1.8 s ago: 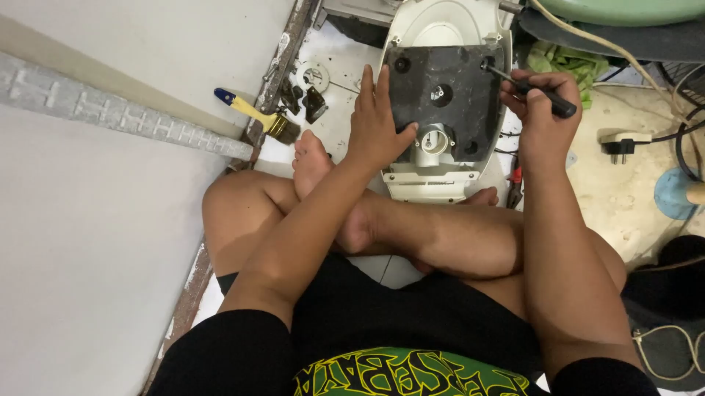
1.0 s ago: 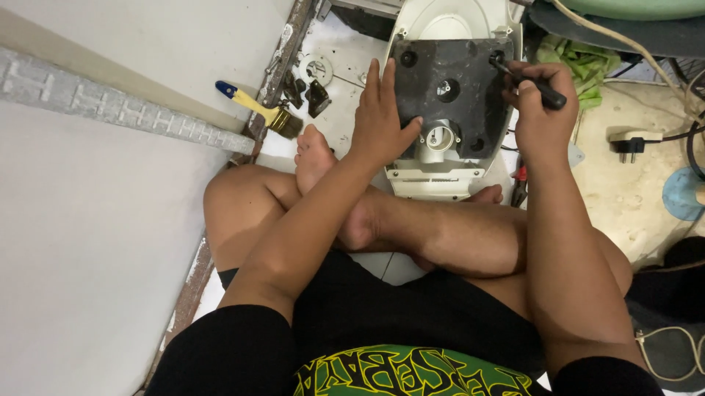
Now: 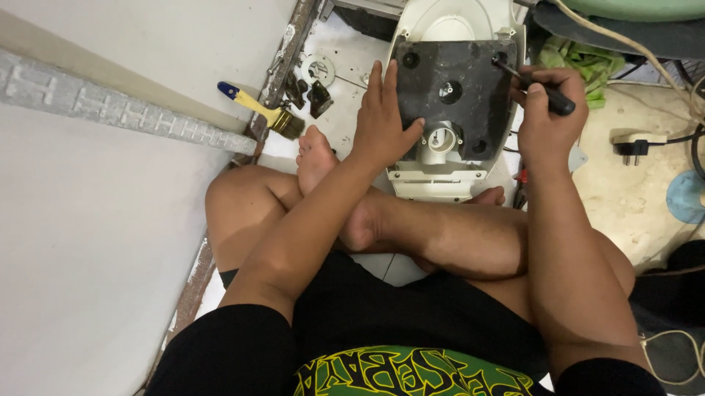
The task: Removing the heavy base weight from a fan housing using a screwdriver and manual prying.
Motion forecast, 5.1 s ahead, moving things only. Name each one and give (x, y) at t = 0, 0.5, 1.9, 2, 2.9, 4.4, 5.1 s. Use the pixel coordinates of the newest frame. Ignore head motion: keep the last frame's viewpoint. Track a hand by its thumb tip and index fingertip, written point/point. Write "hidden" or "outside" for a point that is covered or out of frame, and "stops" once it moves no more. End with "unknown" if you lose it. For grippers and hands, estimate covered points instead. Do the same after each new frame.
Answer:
black-handled screwdriver: (535, 88) (528, 84) (543, 78) (547, 80) (436, 81) (424, 50) (412, 57)
right hand: (537, 91)/(541, 78) (519, 88)/(531, 77) (562, 88)/(567, 78) (567, 91)/(573, 80) (448, 96)/(458, 77) (424, 53)/(443, 39) (426, 65)/(423, 49)

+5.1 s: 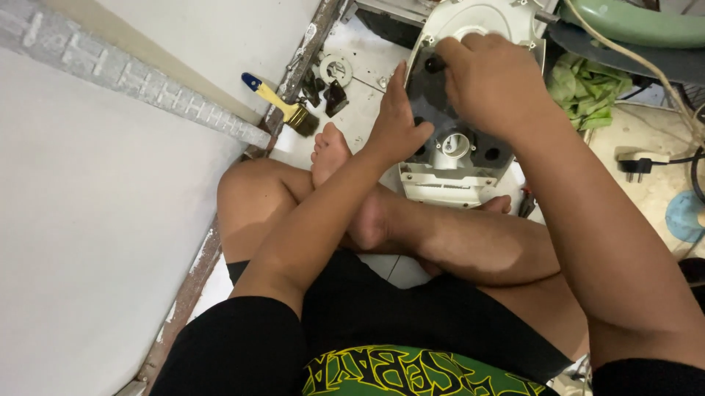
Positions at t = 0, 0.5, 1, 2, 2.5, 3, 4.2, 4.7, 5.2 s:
black-handled screwdriver: (443, 62) (449, 50) (476, 60) (456, 77) (458, 67) (459, 69) (470, 90) (550, 156) (528, 180)
right hand: (456, 70)/(454, 54) (447, 63)/(467, 8) (486, 61)/(496, 47) (453, 86)/(471, 81) (461, 70)/(474, 59) (465, 81)/(480, 55) (481, 103)/(492, 88) (567, 166)/(568, 162) (533, 190)/(543, 180)

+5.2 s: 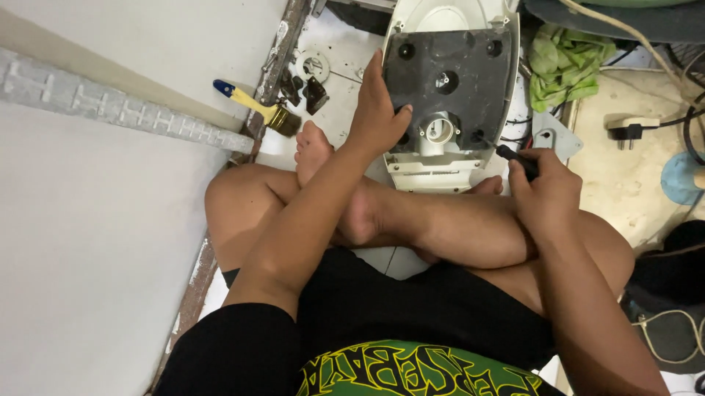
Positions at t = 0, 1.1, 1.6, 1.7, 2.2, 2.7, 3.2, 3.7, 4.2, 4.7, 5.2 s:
black-handled screwdriver: (510, 156) (501, 155) (501, 154) (501, 154) (493, 152) (491, 152) (494, 149) (494, 149) (495, 149) stops
right hand: (516, 167)/(526, 155) (505, 167)/(516, 155) (504, 167)/(517, 154) (505, 167)/(518, 154) (486, 165)/(502, 145) (489, 168)/(494, 148) (498, 158)/(511, 146) (497, 157)/(513, 146) (505, 156)/(516, 148) (503, 156)/(519, 147) (496, 163)/(518, 146)

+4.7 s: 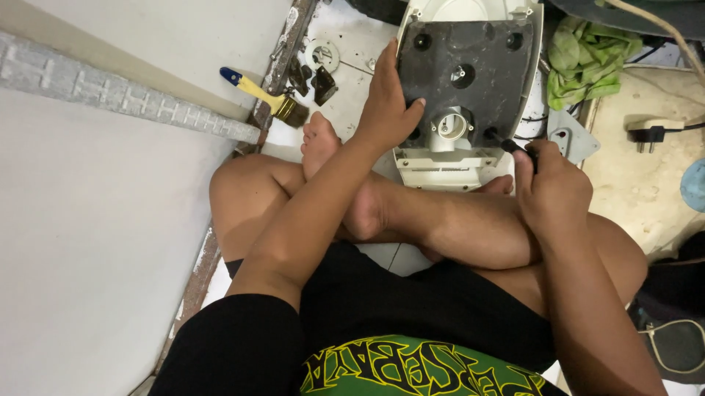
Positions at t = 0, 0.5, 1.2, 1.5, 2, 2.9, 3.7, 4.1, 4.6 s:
black-handled screwdriver: (514, 150) (516, 152) (526, 149) (537, 149) (477, 159) (431, 166) (417, 171) (426, 163) (424, 157)
left hand: (417, 102)/(392, 45) (418, 101)/(394, 43) (418, 102)/(392, 44) (418, 102)/(393, 43) (405, 85)/(395, 43) (404, 83)/(394, 42) (407, 85)/(392, 45) (407, 84)/(392, 44) (411, 89)/(392, 44)
right hand: (521, 156)/(538, 147) (513, 163)/(537, 146) (531, 159)/(547, 145) (559, 158)/(559, 151) (513, 170)/(506, 160) (431, 189)/(437, 165) (417, 202)/(422, 170) (432, 185)/(432, 156) (419, 168)/(430, 147)

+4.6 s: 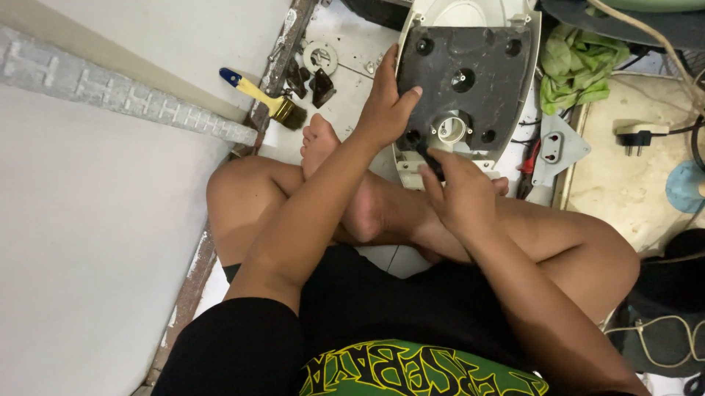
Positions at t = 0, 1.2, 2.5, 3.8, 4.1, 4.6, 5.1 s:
black-handled screwdriver: (430, 160) (424, 150) (431, 152) (450, 136) (451, 136) (529, 129) (539, 171)
right hand: (425, 170)/(435, 150) (430, 165)/(432, 149) (439, 169)/(443, 145) (463, 137)/(461, 129) (464, 137)/(461, 129) (568, 129)/(576, 122) (551, 172)/(558, 164)

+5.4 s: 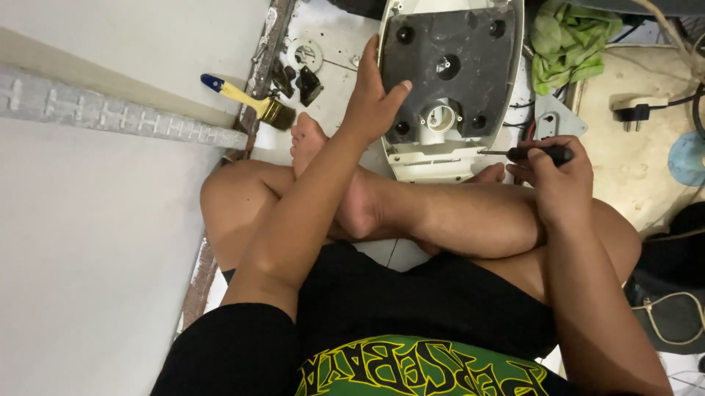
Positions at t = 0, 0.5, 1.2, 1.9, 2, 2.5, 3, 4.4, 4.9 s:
black-handled screwdriver: (528, 154) (514, 168) (509, 172) (507, 169) stops
right hand: (537, 152)/(542, 146) (515, 178)/(527, 163) (513, 191)/(529, 178) (515, 173)/(529, 180) (508, 177)/(526, 178) (510, 176)/(529, 184) (507, 176)/(524, 174) (512, 171)/(526, 163) (517, 172)/(531, 158)

